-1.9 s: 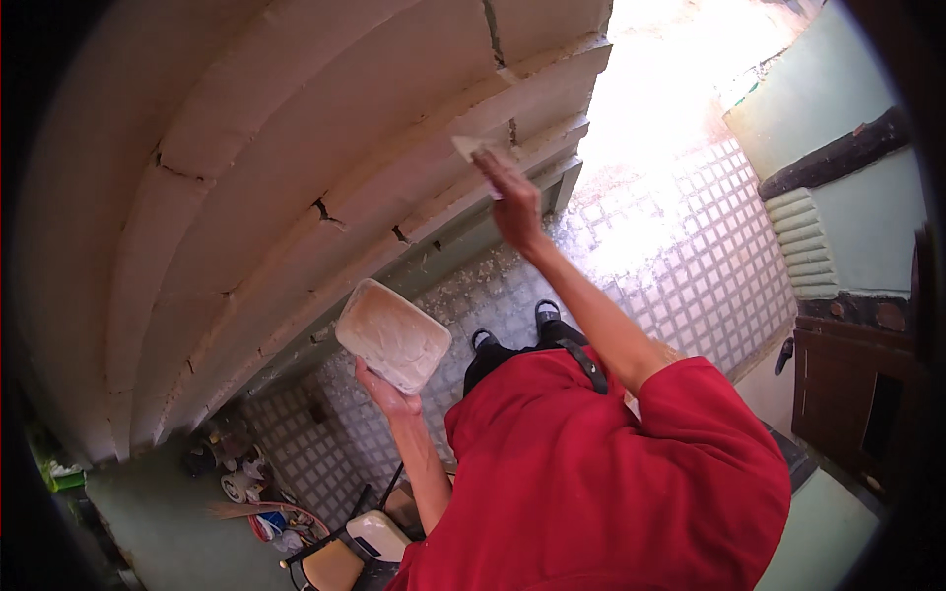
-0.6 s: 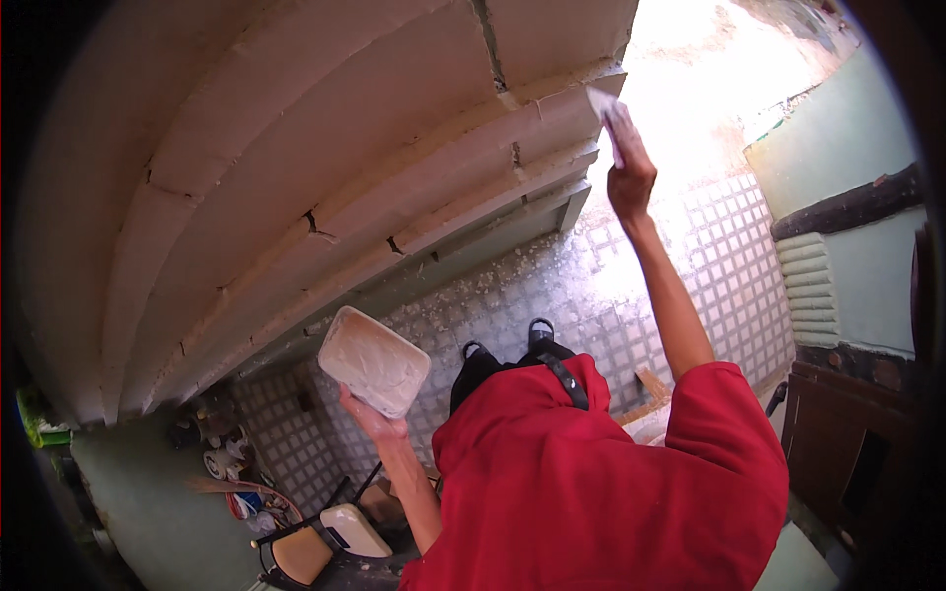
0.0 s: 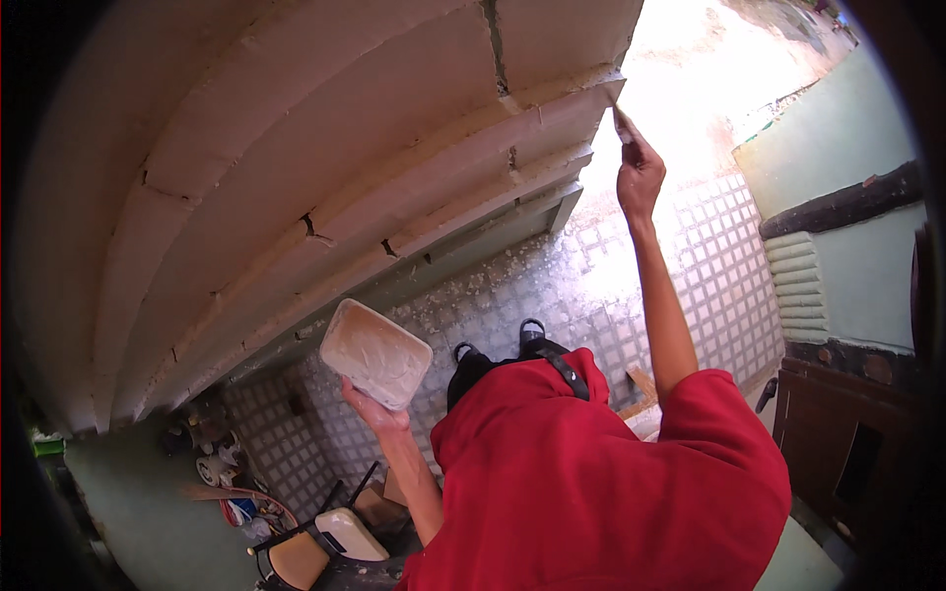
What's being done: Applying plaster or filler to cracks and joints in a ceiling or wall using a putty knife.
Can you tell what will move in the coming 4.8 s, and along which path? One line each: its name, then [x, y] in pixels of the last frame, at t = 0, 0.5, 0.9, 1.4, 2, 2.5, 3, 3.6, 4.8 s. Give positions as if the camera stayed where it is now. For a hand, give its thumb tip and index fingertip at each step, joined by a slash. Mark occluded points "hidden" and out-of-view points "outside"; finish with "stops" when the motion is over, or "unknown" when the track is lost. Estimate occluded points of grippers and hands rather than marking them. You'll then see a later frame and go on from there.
white plastic tray of plaster: [377, 355] [370, 345] [373, 342] [374, 338] [370, 343] [366, 348] [355, 368] hidden [359, 359]
red putty scraper: [619, 117] [562, 137] [574, 128] [572, 139] [514, 157] [469, 164] [561, 139] [558, 131] [531, 145]
left hand: [340, 375]/[350, 349] [334, 363]/[343, 336] [338, 357]/[347, 331] [337, 354]/[347, 327] unknown
right hand: [626, 149]/[619, 116] [571, 162]/[571, 125] [582, 152]/[581, 119] [579, 162]/[578, 128] [536, 186]/[526, 143] [487, 210]/[473, 161] [556, 157]/[551, 139] [553, 153]/[545, 136] [528, 165]/[519, 146]

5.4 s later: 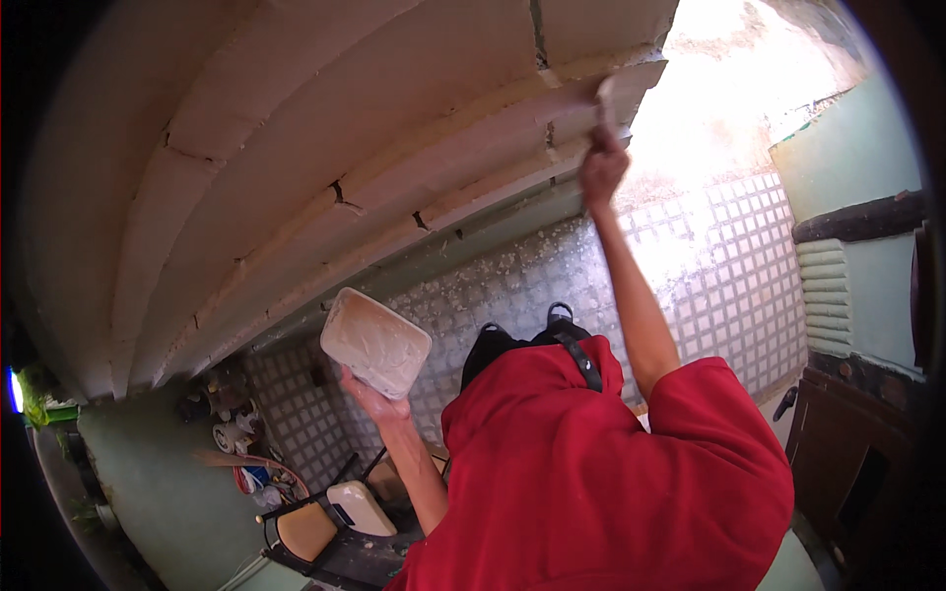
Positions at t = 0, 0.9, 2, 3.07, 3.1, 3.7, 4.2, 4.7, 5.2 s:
white plastic tray of plaster: [375, 343] [391, 341] [417, 348] [405, 393] [404, 392] [388, 373] [420, 363] [426, 366] [522, 326]
red putty scraper: [603, 108] [450, 188] [577, 106] [380, 208] [388, 204] [414, 266] [464, 349] [577, 301] [586, 338]
left hand: [342, 361]/[350, 333] [354, 359]/[366, 331] [376, 364]/[392, 335] [369, 412]/[381, 381] unknown
right hand: [596, 141]/[598, 107] [477, 199]/[461, 176] [585, 141]/[578, 115] [409, 229]/[389, 201] [415, 228]/[396, 199] [420, 268]/[416, 255] [480, 351]/[476, 340] [594, 320]/[591, 306] [603, 336]/[598, 312]

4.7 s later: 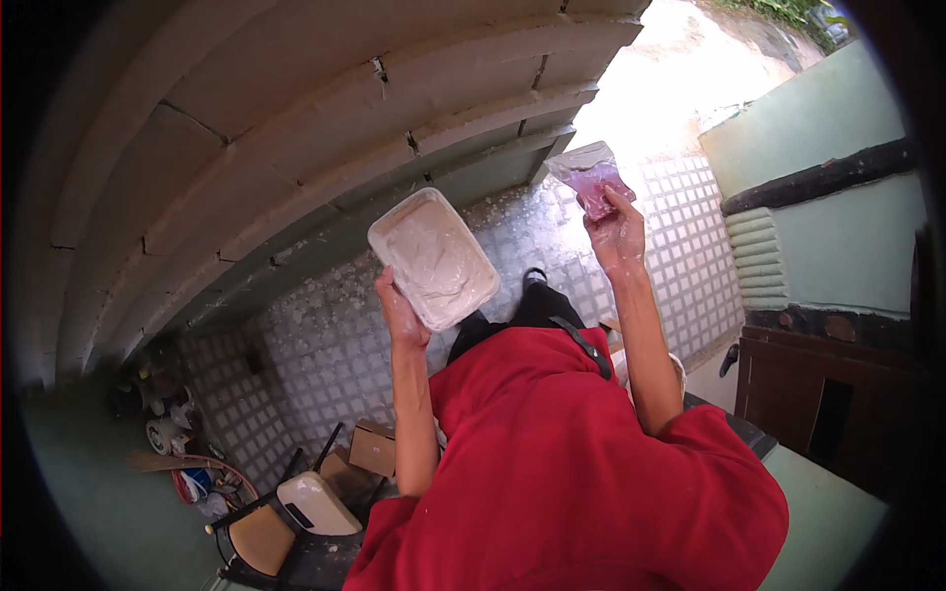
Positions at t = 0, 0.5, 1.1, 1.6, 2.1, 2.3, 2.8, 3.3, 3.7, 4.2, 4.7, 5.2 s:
white plastic tray of plaster: [433, 259] [542, 201] [602, 187] [595, 195] [588, 209] [590, 213] [585, 214] [567, 214] [568, 196] [579, 171] [578, 161] [582, 169]
red putty scraper: [590, 177] [619, 180] [621, 192] [608, 191] [597, 203] [599, 207] [596, 207] [619, 211] [643, 176] [639, 133] [625, 147] [626, 157]
left hand: [384, 266]/[411, 244] [500, 197]/[526, 184] [568, 178]/[579, 173] [559, 182]/[568, 178] [551, 193]/[564, 189] [552, 194]/[567, 192] [551, 195]/[562, 194] [532, 197]/[557, 194] [533, 186]/[549, 181] [550, 167]/[558, 162] [552, 157]/[562, 152] [559, 164]/[568, 157]
right hand: [608, 191]/[601, 183] [635, 174]/[623, 162] [636, 182]/[621, 168] [617, 182]/[600, 170] [610, 194]/[595, 179] [611, 198]/[596, 181] [612, 199]/[598, 186] [636, 209]/[621, 194] [661, 185]/[645, 165] [649, 144]/[639, 134] [637, 155]/[627, 144] [638, 158]/[631, 152]

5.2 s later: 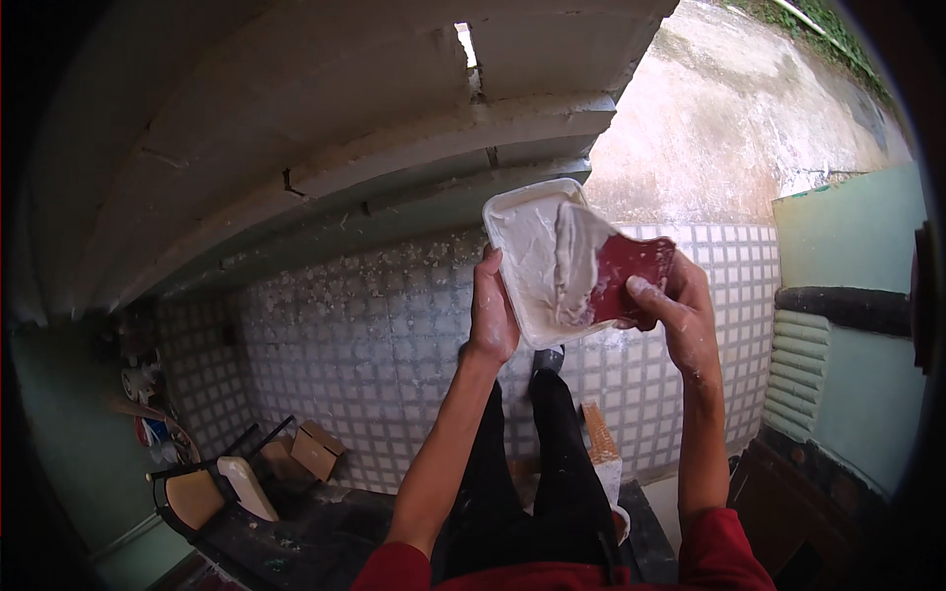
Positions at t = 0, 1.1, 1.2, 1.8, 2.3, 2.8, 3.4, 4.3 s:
white plastic tray of plaster: [538, 262] [542, 274] [540, 275] [542, 288] [543, 298] [548, 296] [553, 291] [538, 268]
red putty scraper: [610, 270] [606, 291] [602, 298] [604, 317] [607, 322] [613, 325] [617, 318] [646, 110]
left hand: [492, 250]/[525, 232] [495, 260]/[535, 247] [496, 259]/[535, 248] unknown
right hand: [634, 281]/[627, 261] [633, 291]/[622, 278] [629, 295]/[618, 283] [632, 311]/[620, 301] [638, 319]/[625, 299] [639, 319]/[628, 299] [642, 312]/[632, 296] [643, 134]/[649, 110]

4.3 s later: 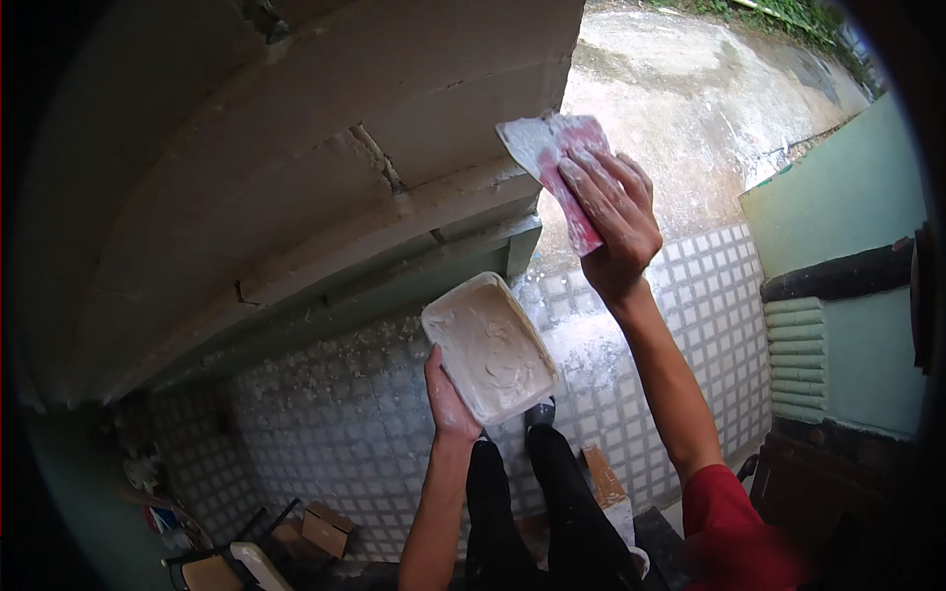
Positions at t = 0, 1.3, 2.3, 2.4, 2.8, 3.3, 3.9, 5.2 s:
white plastic tray of plaster: [489, 349] hidden hidden hidden [445, 438] [440, 444] [433, 452] hidden
red putty scraper: [562, 167] [463, 112] [451, 154] [459, 170] [441, 161] [462, 170] [525, 161] [507, 183]
right hand: [564, 196]/[564, 167] [476, 146]/[447, 124] [456, 180]/[427, 158] [460, 191]/[432, 170] [447, 187]/[419, 166] [463, 191]/[440, 169] [527, 169]/[519, 134] [501, 198]/[498, 179]

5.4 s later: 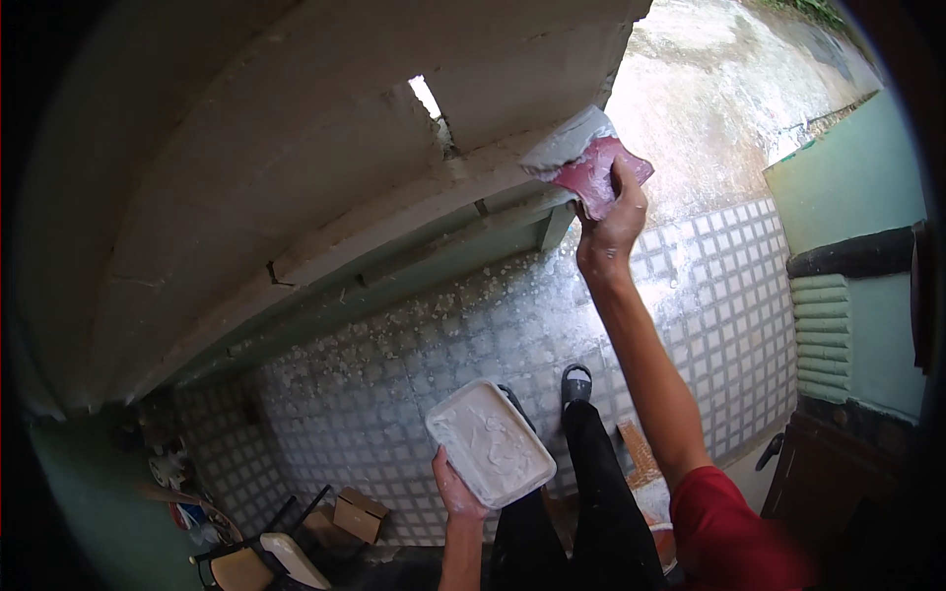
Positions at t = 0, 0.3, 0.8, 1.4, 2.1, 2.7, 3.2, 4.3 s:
white plastic tray of plaster: hidden [484, 446] [483, 448] [481, 451] [479, 455] hidden hidden [468, 469]
red putty scraper: [587, 161] [555, 150] [552, 154] [552, 139] [493, 134] [459, 125] [499, 100] [473, 141]
right hand: [613, 159]/[591, 155] [563, 134]/[544, 143] [552, 143]/[533, 160] [553, 126]/[534, 135] [494, 128]/[474, 138] [468, 151]/[465, 156] [497, 145]/[499, 90] [473, 173]/[449, 142]

